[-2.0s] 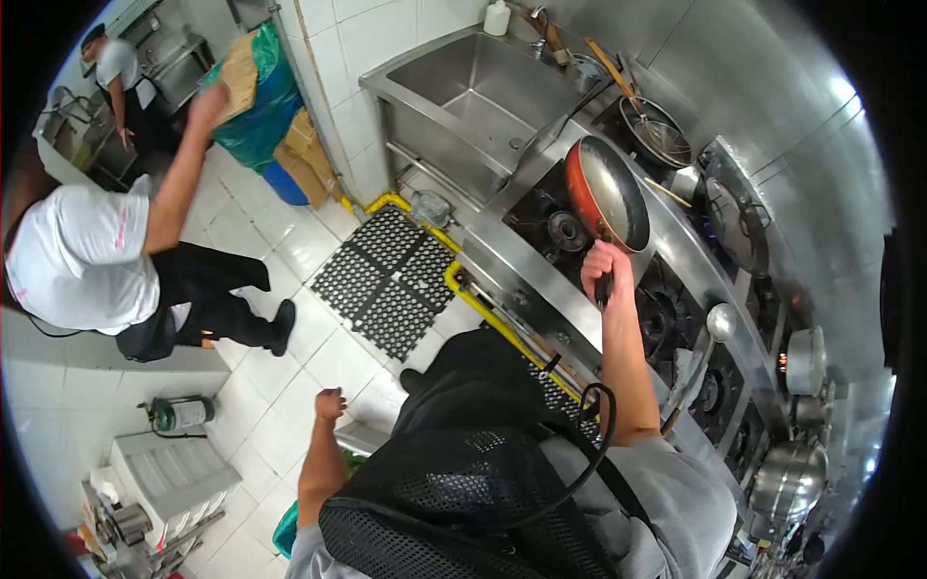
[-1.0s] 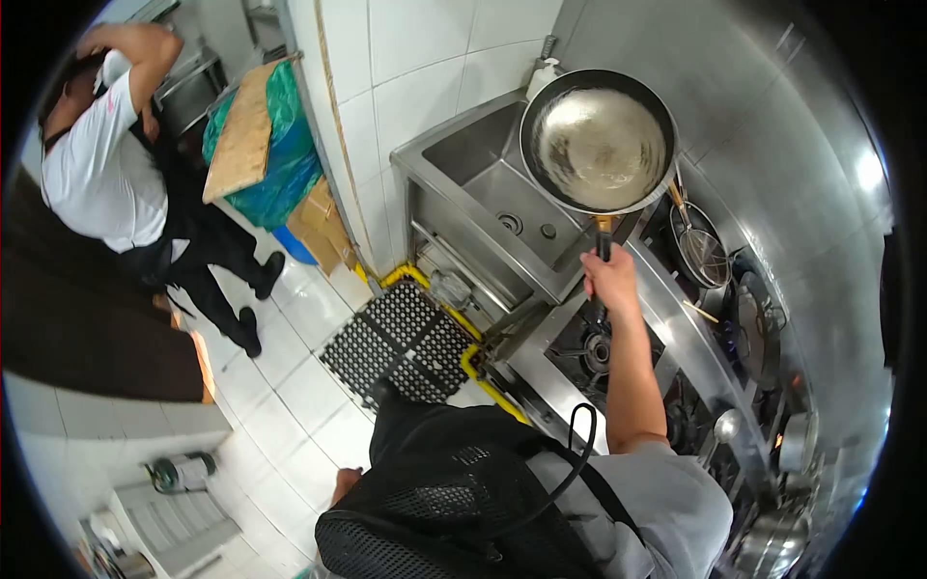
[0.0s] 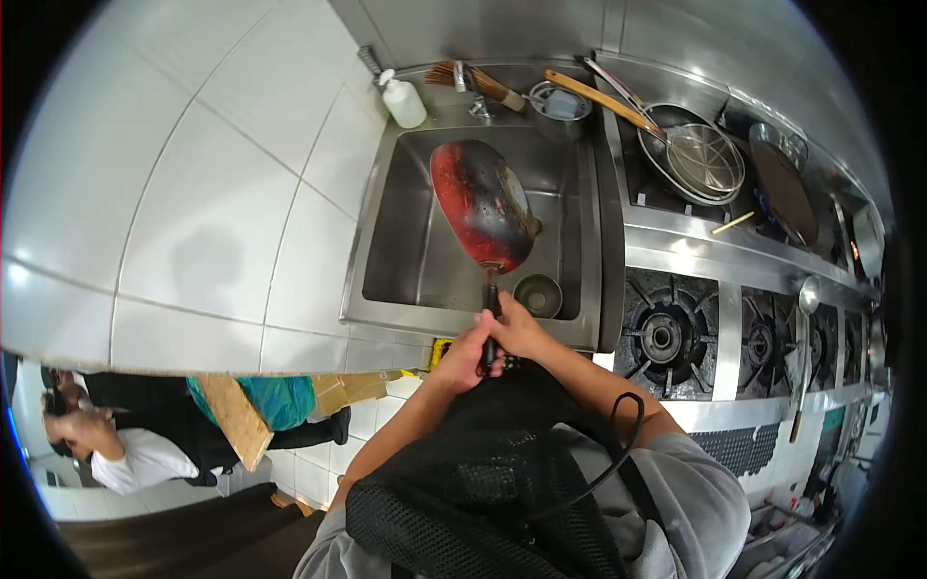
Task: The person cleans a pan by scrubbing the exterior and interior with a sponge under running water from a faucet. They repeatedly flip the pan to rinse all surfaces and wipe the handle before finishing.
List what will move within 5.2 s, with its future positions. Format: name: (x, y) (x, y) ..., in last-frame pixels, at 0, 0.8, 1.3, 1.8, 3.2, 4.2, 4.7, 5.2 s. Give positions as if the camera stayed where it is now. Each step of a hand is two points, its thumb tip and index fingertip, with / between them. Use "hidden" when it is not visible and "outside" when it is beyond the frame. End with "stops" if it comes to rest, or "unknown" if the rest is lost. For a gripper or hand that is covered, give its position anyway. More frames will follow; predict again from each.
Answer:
red frying pan with black handle: (484, 204) (461, 194) (463, 230) (457, 225) (456, 226) (459, 203) (428, 225) (408, 243)
dark scouring sponge: hidden hidden hidden hidden (553, 102) (491, 138) (421, 213) (366, 263)
left hand: (487, 313)/(505, 334) (427, 291)/(417, 290) (446, 275)/(434, 281) (433, 270)/(431, 278) (433, 271)/(430, 279) (415, 284)/(411, 285) (390, 339)/(388, 333) (391, 366)/(387, 360)
right hand: (482, 311)/(492, 307) (458, 229)/(450, 198) (543, 106)/(549, 92) (558, 114)/(562, 109) (558, 95)/(558, 86) (507, 141)/(507, 139) (409, 239)/(402, 198) (381, 273)/(362, 253)

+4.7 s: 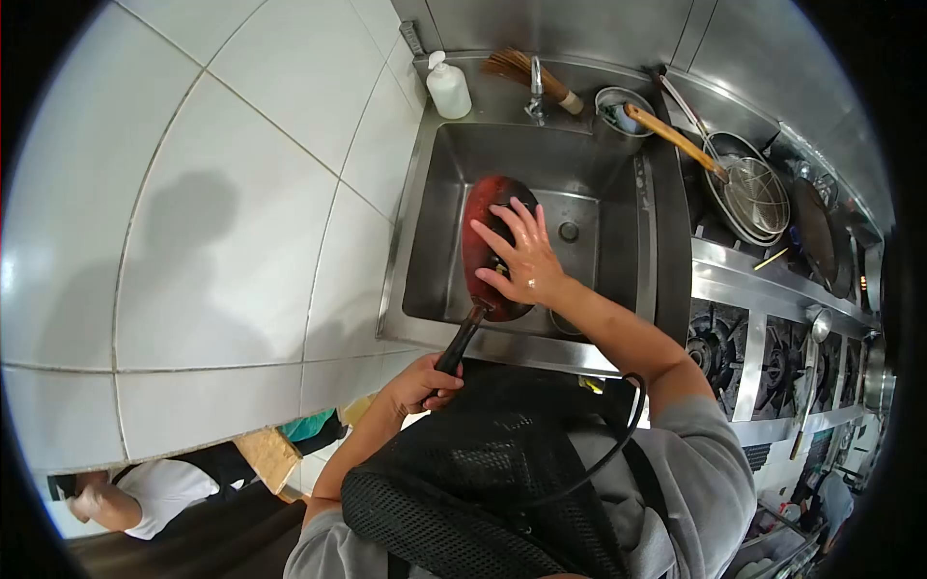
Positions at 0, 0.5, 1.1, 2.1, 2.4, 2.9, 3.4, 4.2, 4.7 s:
red frying pan with black handle: (500, 248) (472, 264) (492, 260) (519, 256) (510, 259) (505, 240) (511, 233) (493, 208) (526, 170)
dark scouring sponge: (503, 239) (431, 291) hidden hidden (483, 250) (602, 195) (606, 194) (530, 130) (547, 145)
left hand: (460, 380)/(457, 372) (458, 406)/(451, 398) (464, 400)/(459, 391) (460, 387)/(459, 378) (462, 391)/(459, 380) (451, 392)/(447, 377) (451, 373)/(450, 362) (473, 319)/(469, 310) (501, 273)/(496, 267)
right hand: (485, 268)/(481, 219) (449, 305)/(427, 281) (469, 209)/(458, 202) (521, 187)/(508, 181) (488, 274)/(472, 258) (629, 186)/(607, 170) (619, 193)/(610, 183) (536, 116)/(534, 117) (541, 147)/(543, 129)

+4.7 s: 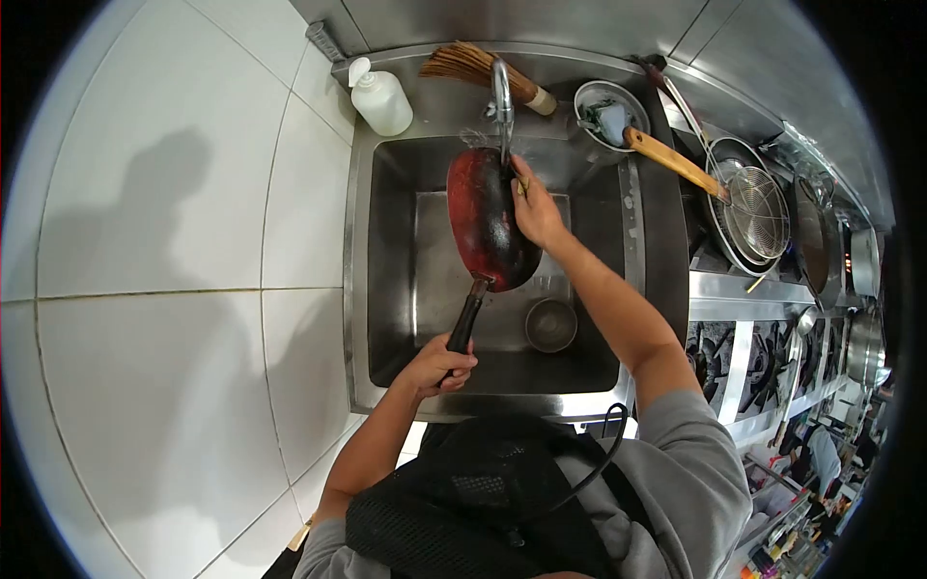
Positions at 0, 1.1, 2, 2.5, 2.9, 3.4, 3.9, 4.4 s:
red frying pan with black handle: (492, 219) (491, 241) (486, 234) (476, 244) (456, 270) (405, 291) (422, 283) (445, 289)
dark scouring sponge: (516, 177) (475, 176) (552, 216) (559, 207) (538, 193) (484, 170) (554, 144) (564, 123)
left hand: (473, 360)/(467, 347) (472, 395)/(460, 381) (443, 395)/(433, 380) (427, 386)/(411, 371) (454, 387)/(441, 390) (418, 404)/(408, 408) (431, 400)/(420, 406) (445, 407)/(434, 410)
right hand: (509, 181)/(510, 154) (471, 199)/(455, 182) (557, 192)/(543, 200) (541, 199)/(532, 203) (538, 193)/(539, 195) (493, 154)/(492, 144) (576, 131)/(572, 119) (580, 116)/(581, 112)

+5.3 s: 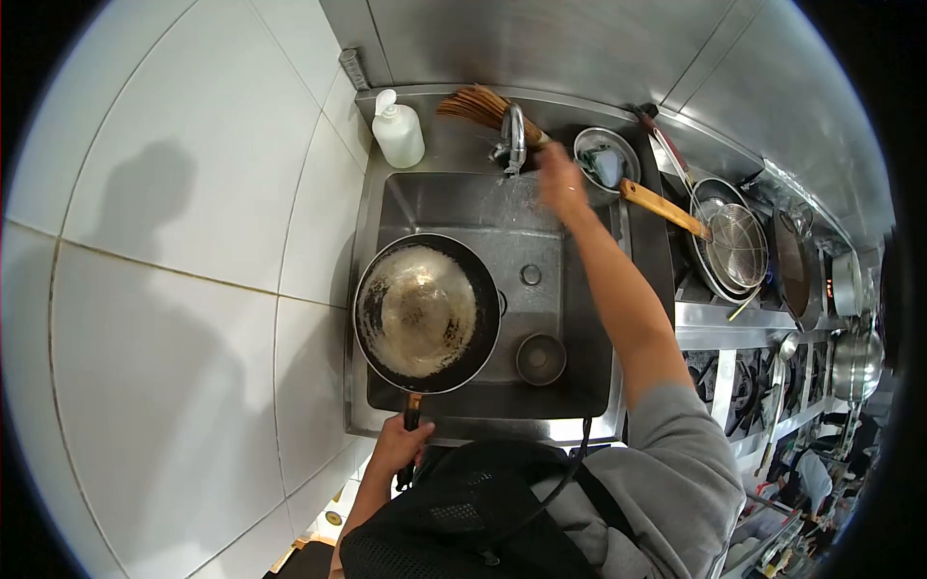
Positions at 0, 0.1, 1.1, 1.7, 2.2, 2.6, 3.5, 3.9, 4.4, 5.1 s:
red frying pan with black handle: (427, 314) (428, 314) (419, 381) (429, 416) (424, 413) (422, 405) (414, 403) stops
dark scouring sponge: hidden hidden (475, 253) (456, 408) (431, 414) (417, 388) (409, 383) (408, 404) (399, 372) (392, 387)
left hand: (432, 422)/(421, 427) (431, 424)/(421, 428) (443, 481)/(432, 491) (431, 491)/(420, 507) (425, 504)/(427, 496) (433, 502)/(432, 494) (435, 495)/(433, 489) unknown
right hand: (550, 162)/(545, 145) (576, 150)/(575, 132) (498, 265)/(486, 241) (441, 406)/(432, 372) (432, 437)/(417, 405) (428, 426)/(401, 395) (414, 417)/(394, 387) (419, 420)/(397, 389) (405, 398)/(387, 363) (407, 408)/(385, 380)

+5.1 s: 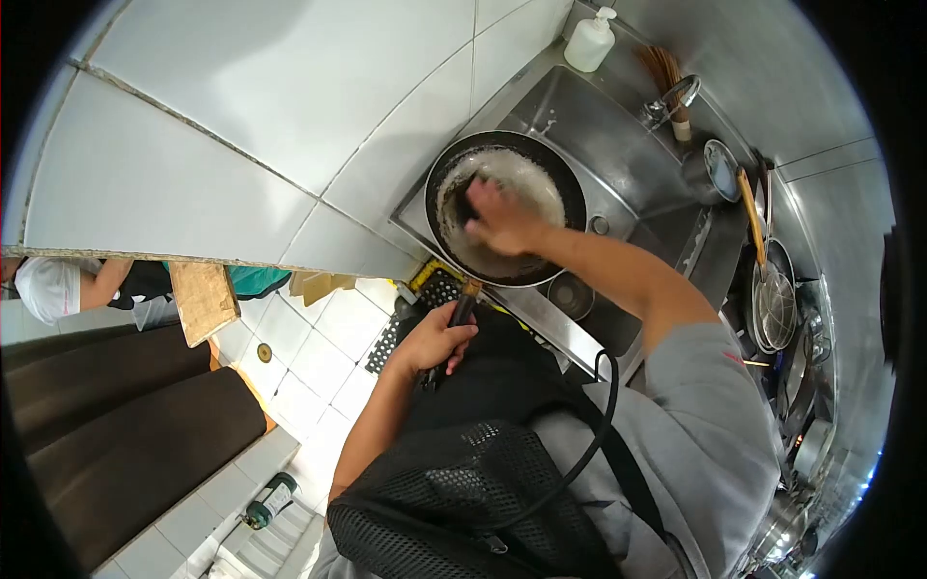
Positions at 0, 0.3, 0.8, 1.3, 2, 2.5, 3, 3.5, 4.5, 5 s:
red frying pan with black handle: (505, 208) (506, 212) (510, 217) (511, 218) (506, 217) (506, 218) (508, 218) (509, 220) (520, 211) (557, 177)
dark scouring sponge: (472, 201) (500, 196) (475, 247) (497, 211) (498, 208) (498, 200) (493, 196) (512, 243) (507, 255) (549, 193)
left hand: (475, 327)/(472, 322) (472, 331)/(468, 325) (475, 330)/(470, 325) (471, 332)/(468, 327) (465, 333)/(464, 326) (460, 333)/(459, 327) (461, 334)/(460, 328) (467, 334)/(464, 329) (478, 325)/(473, 318) (501, 280)/(495, 267)
right hand: (474, 226)/(467, 193) (505, 228)/(499, 191) (491, 280)/(481, 252) (513, 245)/(506, 213) (516, 212)/(487, 196) (518, 209)/(494, 195) (512, 210)/(490, 194) (525, 253)/(510, 243) (526, 254)/(513, 252) (561, 215)/(554, 183)

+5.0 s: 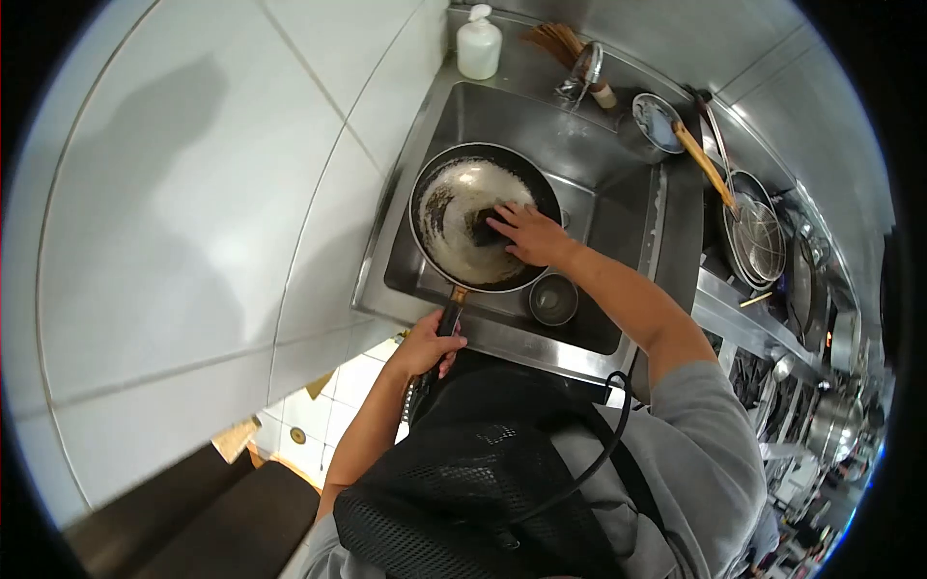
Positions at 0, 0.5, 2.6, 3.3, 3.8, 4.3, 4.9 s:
red frying pan with black handle: (485, 217) (540, 154) (562, 183) (539, 175) (524, 165) (518, 161) (515, 164)
dark scouring sponge: (488, 227) (550, 170) (511, 171) (490, 202) (485, 197) (485, 205) (501, 209)
left hand: (465, 338)/(456, 327) (496, 251)/(489, 242) (518, 277)/(511, 264) (502, 270)/(494, 257) (490, 265)/(483, 251) (483, 265)/(477, 251) (478, 270)/(473, 253)
right hand: (508, 243)/(490, 215) (562, 111)/(572, 123) (519, 188)/(506, 163) (499, 212)/(481, 190) (490, 206)/(475, 199) (480, 220)/(463, 202) (521, 219)/(493, 211)

